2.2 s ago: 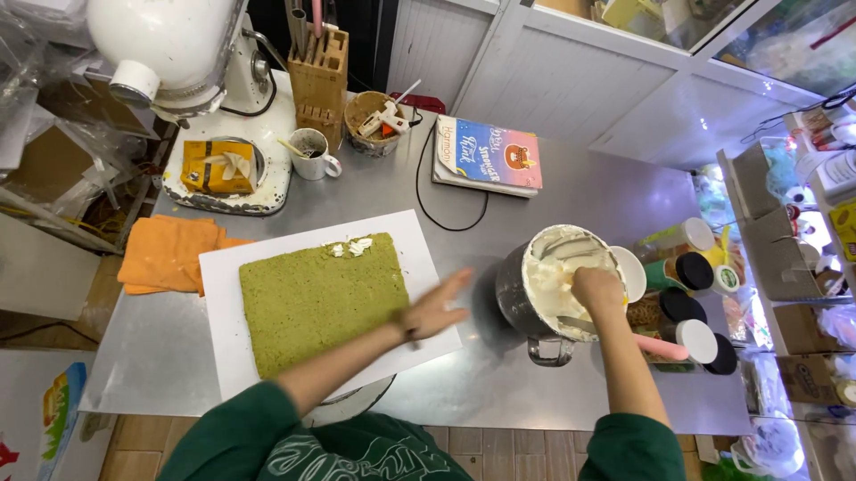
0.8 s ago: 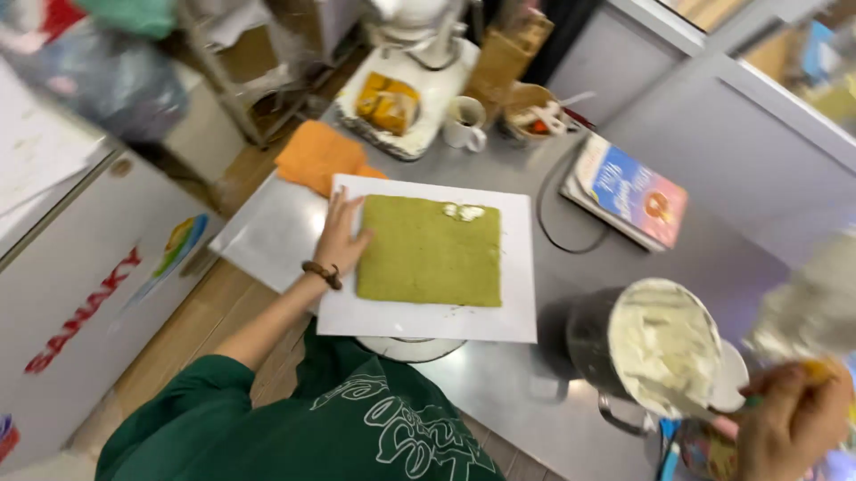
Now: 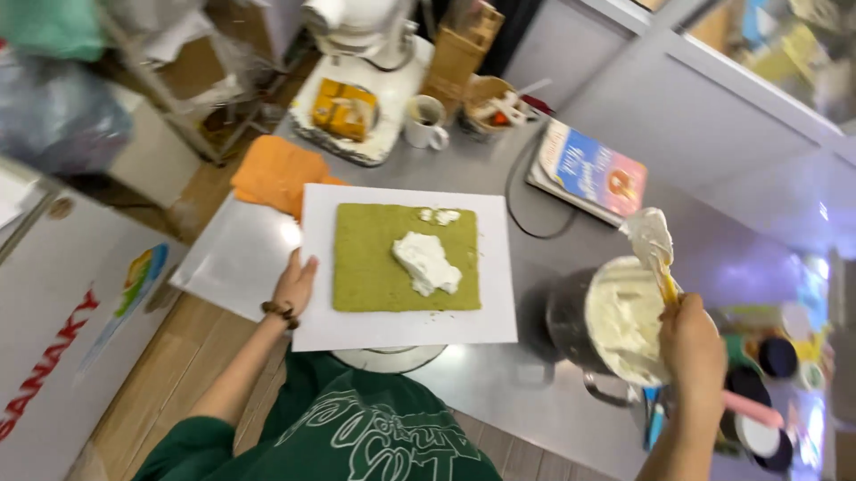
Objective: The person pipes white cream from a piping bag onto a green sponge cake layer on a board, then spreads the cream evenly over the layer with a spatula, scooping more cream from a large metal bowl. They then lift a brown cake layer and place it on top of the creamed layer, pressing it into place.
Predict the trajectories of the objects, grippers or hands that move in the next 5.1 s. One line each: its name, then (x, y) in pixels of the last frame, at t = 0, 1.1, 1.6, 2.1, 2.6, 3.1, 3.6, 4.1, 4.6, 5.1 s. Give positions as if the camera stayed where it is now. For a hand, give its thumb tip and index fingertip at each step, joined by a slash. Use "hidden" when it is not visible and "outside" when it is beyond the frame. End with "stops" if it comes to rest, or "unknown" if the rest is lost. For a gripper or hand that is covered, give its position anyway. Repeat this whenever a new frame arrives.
yellow-handled rubber spatula: (659, 263) (800, 366) (549, 280) (610, 292) (661, 303) (473, 284) (672, 291) (607, 322) (774, 251) (483, 266)
left hand: (313, 258)/(310, 248) (324, 254)/(320, 245) (322, 254)/(318, 243) (317, 250)/(318, 244) (316, 253)/(317, 245) (321, 249)/(320, 240) (316, 250)/(314, 239) (312, 249)/(313, 243) (323, 245)/(322, 228) (318, 243)/(316, 233)
right hand: (666, 303)/(679, 305) (772, 364)/(763, 358) (559, 311)/(563, 313) (655, 318)/(656, 324) (684, 327)/(683, 341) (520, 318)/(516, 312) (686, 314)/(697, 315) (607, 321)/(616, 332) (793, 318)/(776, 323) (500, 300)/(506, 303)

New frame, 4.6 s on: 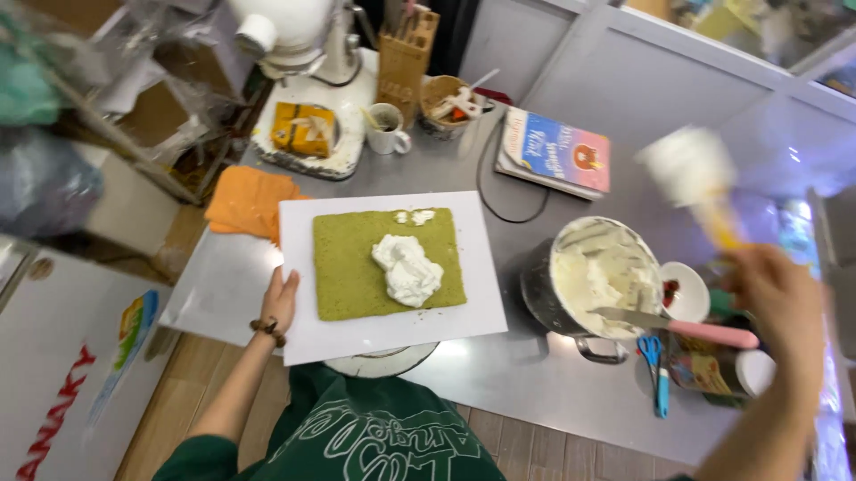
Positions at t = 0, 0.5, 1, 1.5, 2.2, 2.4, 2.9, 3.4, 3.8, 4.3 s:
green sponge cake layer on white board: (389, 265) (386, 265) (384, 267) (383, 267) (380, 253) (391, 257) (391, 277) (381, 276) (406, 279) (417, 273)
yellow-handled rubber spatula: (706, 203) (450, 262) (597, 250) (564, 285) stops
pink-handled palette knife: hidden outside outside outside (414, 3) outside outside (611, 271) (531, 266) (427, 327)
left hand: (295, 273)/(292, 256) (291, 271)/(288, 262) (292, 272)/(291, 262) (292, 270)/(290, 258) (325, 286)/(311, 262) (326, 286)/(313, 266) (318, 269)/(309, 249) (308, 260)/(304, 242) (333, 260)/(323, 232) (344, 266)/(328, 240)
right hand: (743, 261)/(730, 268) (476, 295)/(482, 296) (624, 284)/(636, 271) (567, 274)/(578, 270) outside outside (746, 34)/(769, 15) (588, 318)/(552, 281) (513, 332)/(536, 288) (429, 378)/(438, 354)

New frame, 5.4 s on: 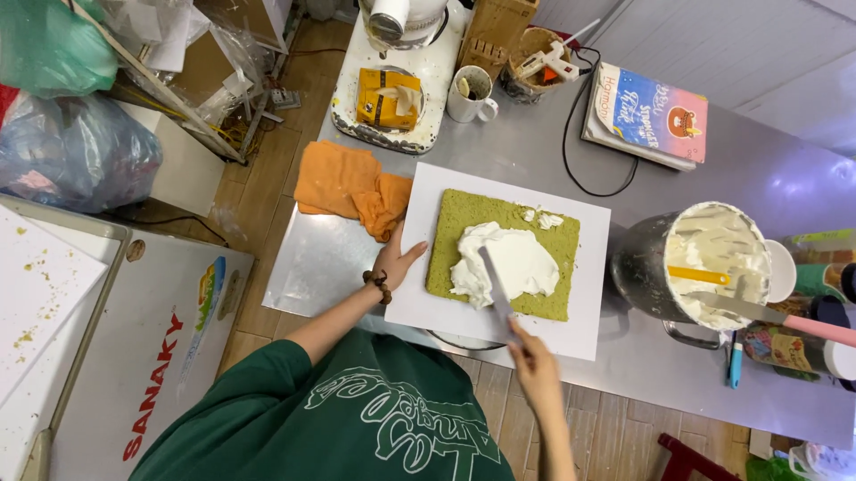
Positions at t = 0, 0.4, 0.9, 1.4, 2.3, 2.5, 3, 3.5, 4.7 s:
pink-handled palette knife: (502, 301) (501, 314) (556, 284) (540, 280) (547, 265) (536, 279) (507, 251) (542, 288) (529, 210)
left hand: (426, 244)/(415, 220) (428, 243)/(418, 223) (427, 245)/(412, 219) (427, 244)/(412, 220) (427, 242)/(414, 220) (428, 242)/(416, 218) (428, 242)/(419, 220) (432, 240)/(422, 218) (444, 221)/(432, 197)
right hand: (509, 347)/(512, 325) (523, 347)/(518, 324) (543, 322)/(554, 306) (527, 327)/(534, 309) (544, 303)/(551, 283) (543, 316)/(550, 299) (515, 288)/(517, 271) (552, 334)/(559, 313) (558, 243)/(551, 225)

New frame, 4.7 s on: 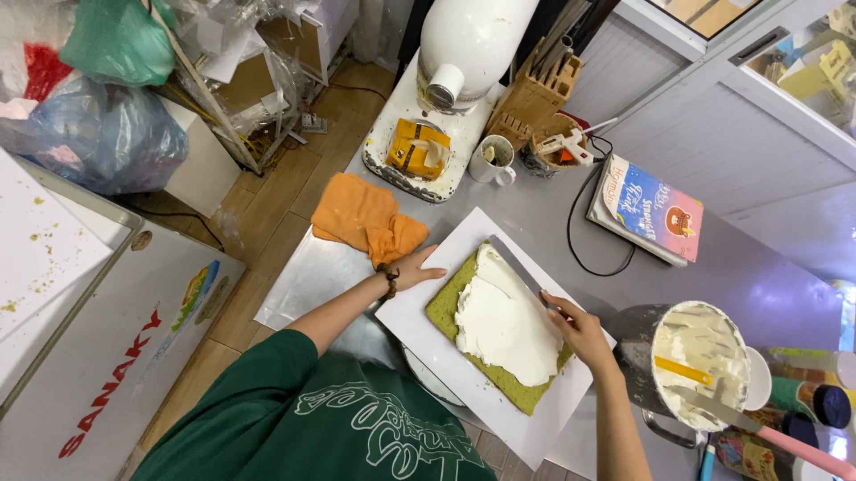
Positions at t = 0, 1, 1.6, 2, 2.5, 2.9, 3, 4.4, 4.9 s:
green sponge cake layer on white board: (502, 330) (497, 314) (495, 318) (491, 311) (489, 317) (487, 315) (483, 312) (476, 314) (482, 309)
pink-handled palette knife: (528, 281) (508, 396) (483, 391) (524, 376) (554, 384) (498, 391) (548, 389) (763, 434) (673, 411)
left hand: (445, 273)/(438, 246) (411, 292)/(409, 274) (407, 294)/(408, 275) (401, 299)/(398, 279) stops
right hand: (550, 316)/(547, 297) (499, 444)/(508, 425) (478, 436)/(489, 415) (516, 419)/(528, 401) (530, 422)/(539, 405) (509, 427)/(518, 410) (549, 436)/(562, 423) (801, 449)/(795, 456) (687, 433)/(682, 435)

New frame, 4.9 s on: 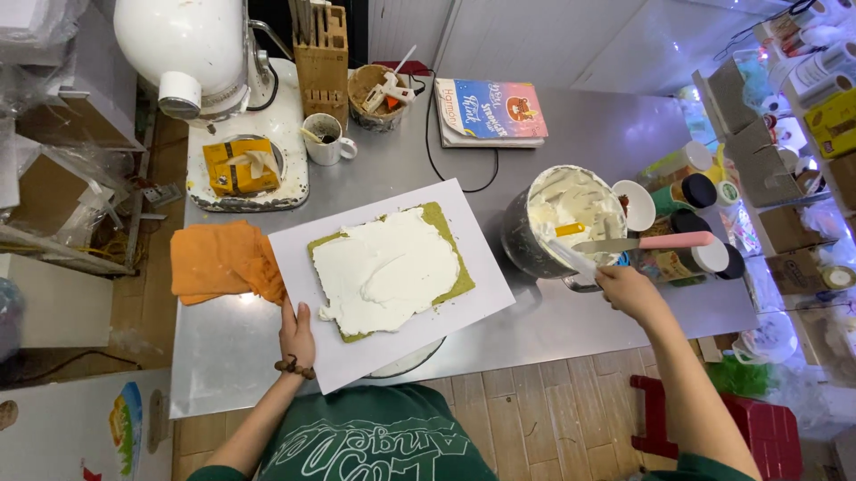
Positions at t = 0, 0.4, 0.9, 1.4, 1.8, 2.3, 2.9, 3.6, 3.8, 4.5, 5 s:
pink-handled palette knife: (582, 265) (538, 265) (469, 317) (630, 278) (648, 220) (644, 161) (607, 151) (608, 217) (599, 228) (614, 224) (446, 316)
right hand: (598, 275)/(597, 279) (538, 316)/(539, 288) (477, 365)/(475, 344) (629, 307)/(630, 292) (671, 209)/(674, 208) (648, 150)/(651, 157) (601, 155)/(597, 155) (628, 213)/(630, 215) (608, 225)/(611, 229) (631, 265)/(626, 243) (467, 366)/(463, 342)

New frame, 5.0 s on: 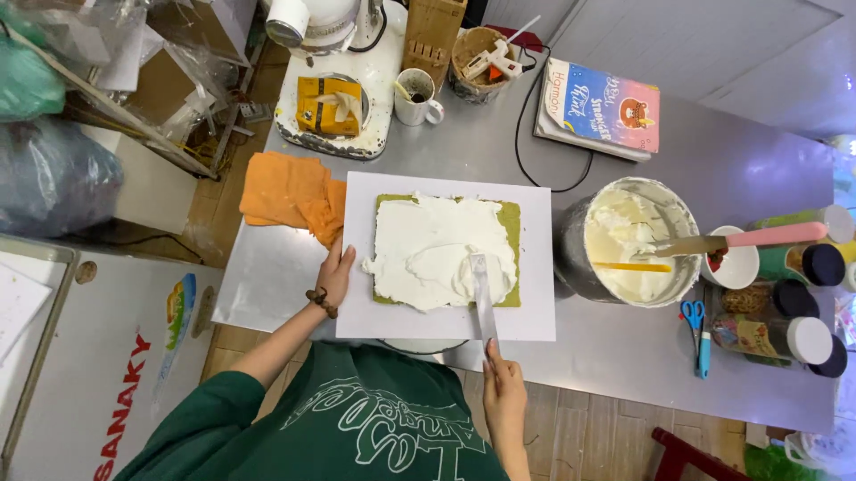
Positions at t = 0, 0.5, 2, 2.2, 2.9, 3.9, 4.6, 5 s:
pink-handled palette knife: (486, 310) (539, 348) (676, 244) (552, 310) (554, 304) (512, 323) (548, 314) (516, 301)
left hand: (352, 246)/(349, 227) (367, 237)/(371, 219) (451, 354)/(451, 345) (448, 350)/(451, 344) (440, 356)/(446, 355) (443, 357)/(447, 354) (453, 359)/(458, 352) (332, 315)/(346, 310)
right hand: (492, 366)/(496, 342) (553, 394)/(560, 374) (705, 301)/(685, 275) (592, 349)/(580, 324) (577, 346)/(571, 328) (550, 366)/(543, 346) (578, 368)/(570, 342) (536, 348)/(532, 323)

